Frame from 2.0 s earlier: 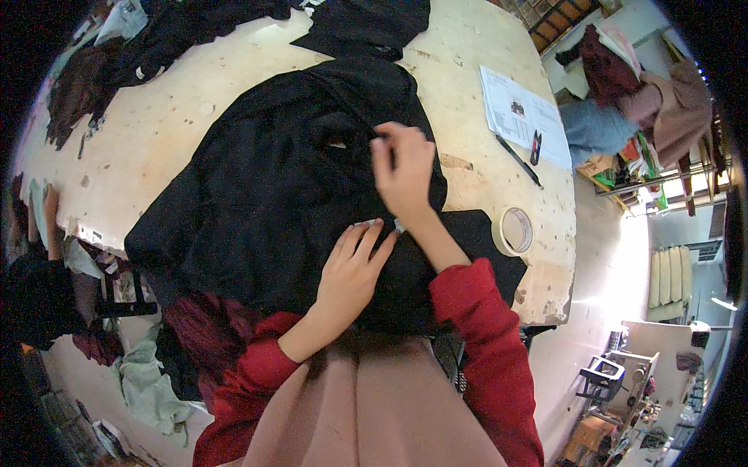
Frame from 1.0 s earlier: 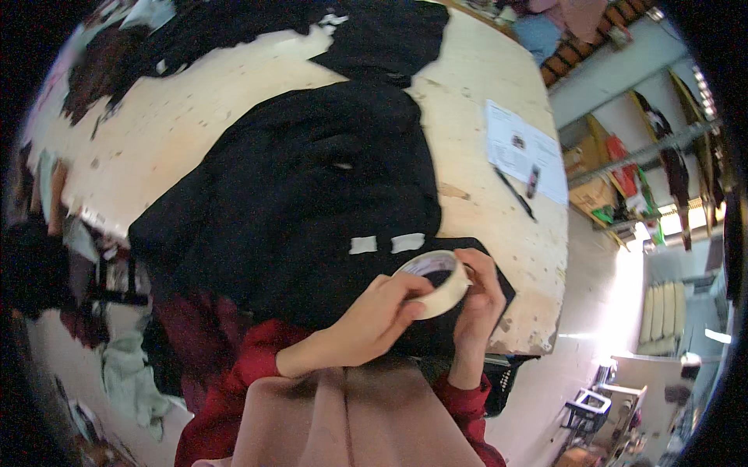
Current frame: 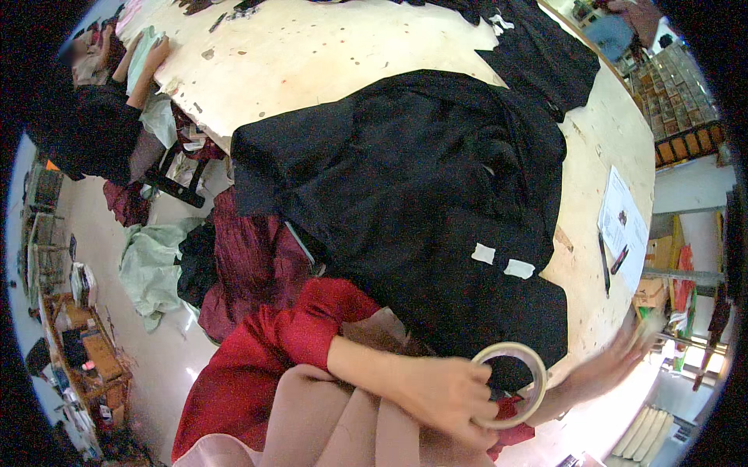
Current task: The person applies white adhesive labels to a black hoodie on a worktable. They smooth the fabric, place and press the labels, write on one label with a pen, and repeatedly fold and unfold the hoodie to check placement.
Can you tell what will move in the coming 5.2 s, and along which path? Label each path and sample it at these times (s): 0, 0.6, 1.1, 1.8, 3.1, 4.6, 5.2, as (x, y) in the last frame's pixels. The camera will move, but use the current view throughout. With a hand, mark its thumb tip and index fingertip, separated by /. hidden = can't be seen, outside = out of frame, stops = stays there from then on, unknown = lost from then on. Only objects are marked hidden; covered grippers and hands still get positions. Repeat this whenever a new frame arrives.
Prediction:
black hoodie with white flower: (421, 198) (425, 203) (420, 192) (503, 215) (514, 203) (522, 163) (584, 66)
roll of masking tape: (506, 384) (608, 290) (605, 299) stops
long white tape label: (650, 327) (581, 255) (504, 199) (615, 283) (488, 243) (666, 343) hidden
left hand: (471, 431)/(485, 431) (300, 211)/(323, 194) (351, 219)/(373, 196) (384, 156)/(384, 127) (398, 245)/(410, 227) outside unknown
right hand: (624, 342)/(641, 325) (604, 290)/(629, 284) (487, 251)/(523, 205) (570, 296)/(574, 293) (479, 279)/(488, 241) (628, 359)/(651, 349) unknown

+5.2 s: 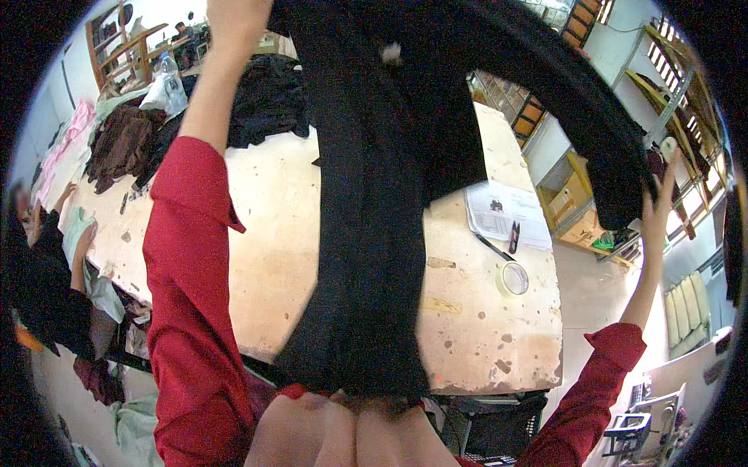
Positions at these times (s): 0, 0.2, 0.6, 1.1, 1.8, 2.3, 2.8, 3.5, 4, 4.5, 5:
black hoodie with white flower: (380, 128) (387, 108) (361, 265) (359, 270) (349, 276) stops
black pen: (493, 246) (493, 246) (493, 246) (493, 246) (493, 246) (486, 241) (489, 238) (414, 314) stops
long white tape label: (669, 148) (681, 201) (555, 333) (436, 328) (393, 328) (392, 338) (394, 330) (388, 345) (383, 349) stops
left hand: outside (230, 50)/(241, 36) (271, 335)/(291, 324) (376, 384)/(385, 342) (372, 362)/(384, 343) (381, 346)/(391, 329) (384, 346)/(394, 312) (380, 370)/(380, 354) stops
right hand: (648, 189)/(674, 149) (662, 245)/(688, 204) (545, 358)/(553, 328) (446, 338)/(437, 318) (392, 333)/(397, 312) (490, 243)/(493, 234) (500, 236)/(511, 225) (378, 328)/(386, 326) (377, 334)/(393, 337) (380, 331)/(392, 336) (381, 329)/(394, 335)

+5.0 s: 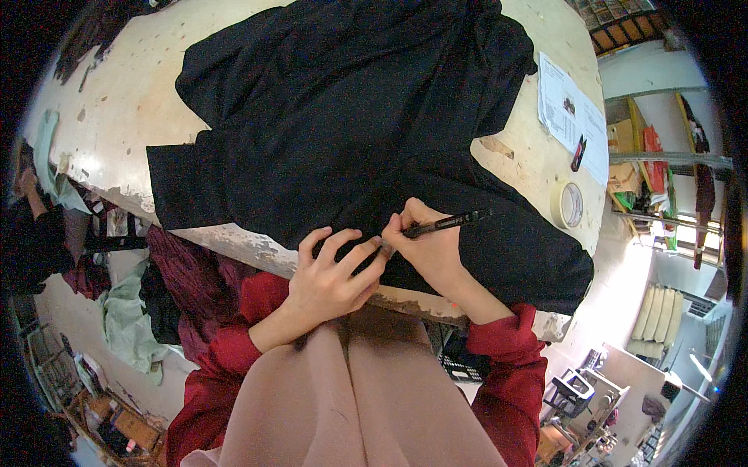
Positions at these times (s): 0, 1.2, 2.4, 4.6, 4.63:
black pen: (446, 222) (449, 219) (453, 213) (462, 210) (460, 207)
long white tape label: (387, 246) (389, 240) (395, 235) stops
right hand: (388, 215)/(406, 228) (390, 215)/(407, 228) (397, 204)/(414, 221) (410, 199)/(423, 216) (414, 196)/(426, 214)

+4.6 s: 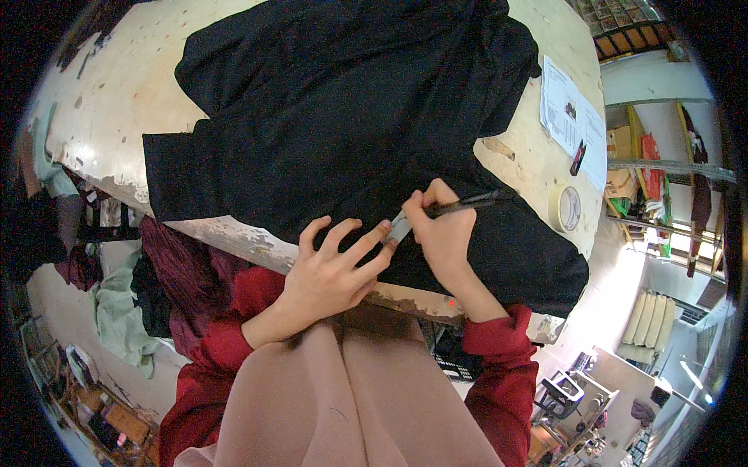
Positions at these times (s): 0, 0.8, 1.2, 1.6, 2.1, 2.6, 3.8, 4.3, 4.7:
black pen: (462, 204) (451, 221) (452, 219) (454, 216) (456, 216) (462, 213) hidden (548, 178) (548, 178)
long white tape label: (397, 229) (390, 230) (392, 230) (394, 230) (396, 226) (396, 225) (396, 229) (396, 229) (434, 219)
left hand: (369, 274)/(389, 245) (371, 272)/(386, 253) (371, 273)/(387, 253) (370, 274)/(387, 252) (370, 272)/(386, 252) (372, 272)/(387, 252) (445, 323)/(459, 283) (241, 152)/(229, 117) (245, 153)/(225, 116)
right hand: (413, 192)/(425, 210) (392, 215)/(405, 228) (392, 215)/(407, 226) (396, 211)/(409, 223) (399, 208)/(412, 221) (404, 203)/(417, 220) (425, 195)/(439, 194) (444, 188)/(445, 170) (460, 205)/(457, 200)

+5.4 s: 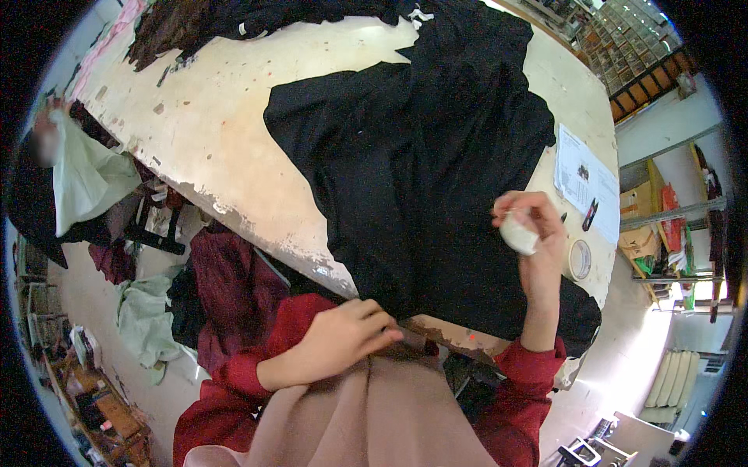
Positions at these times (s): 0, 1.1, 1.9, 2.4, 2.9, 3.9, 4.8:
black hoodie with white flower: (421, 193) (405, 185) (415, 183) (408, 191) (426, 176) (396, 167) (418, 187)
black pen: (563, 217) (563, 217) (563, 217) (563, 217) (563, 217) (233, 79) (233, 64)
long white tape label: (519, 235) (329, 245) (328, 247) (313, 253) (323, 255) (301, 246) (341, 230)
left hand: (393, 336)/(387, 317) (311, 260)/(322, 244) (319, 234)/(324, 242) (312, 244)/(313, 239) (322, 250)/(319, 242) (245, 110)/(232, 85) (333, 267)/(354, 245)
right hand: (516, 205)/(511, 204) (328, 238)/(331, 229) (340, 231)/(344, 213) (324, 245)/(326, 235) (352, 244)/(353, 236) (444, 170)/(464, 150) (505, 262)/(526, 241)

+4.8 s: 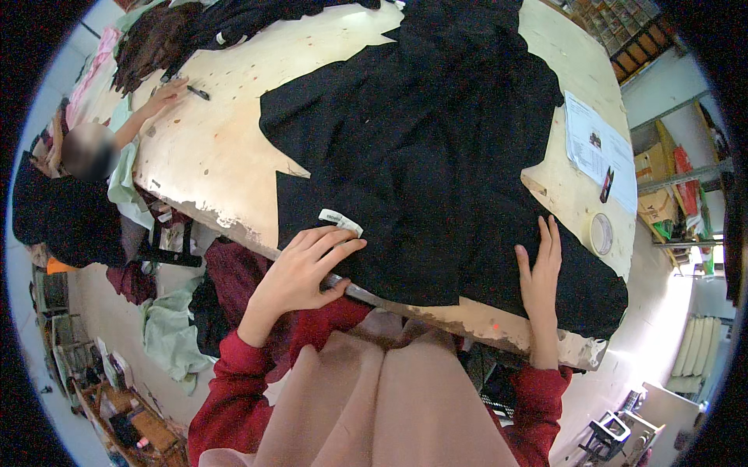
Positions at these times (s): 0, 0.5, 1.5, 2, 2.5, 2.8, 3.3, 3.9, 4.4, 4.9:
black hoodie with white flower: (421, 175) (429, 173) (441, 171) (433, 174) (421, 186) (420, 183) (430, 176) (461, 188) (431, 182) (439, 186)
left hand: (343, 269)/(361, 245) (258, 186)/(272, 186) (341, 206)/(362, 196) (344, 262)/(345, 247) (318, 282)/(313, 260) (321, 297)/(338, 251) (314, 244)/(324, 227) (332, 191)/(342, 172) (276, 178)/(277, 176) (253, 175)/(265, 166)
right hand: (521, 244)/(540, 219) (535, 258)/(550, 226) (429, 263)/(426, 247) (444, 286)/(441, 272) (437, 315)/(434, 298) (527, 256)/(534, 234) (571, 312)/(580, 324) (678, 102)/(659, 84) (532, 240)/(524, 245) (587, 205)/(582, 213)

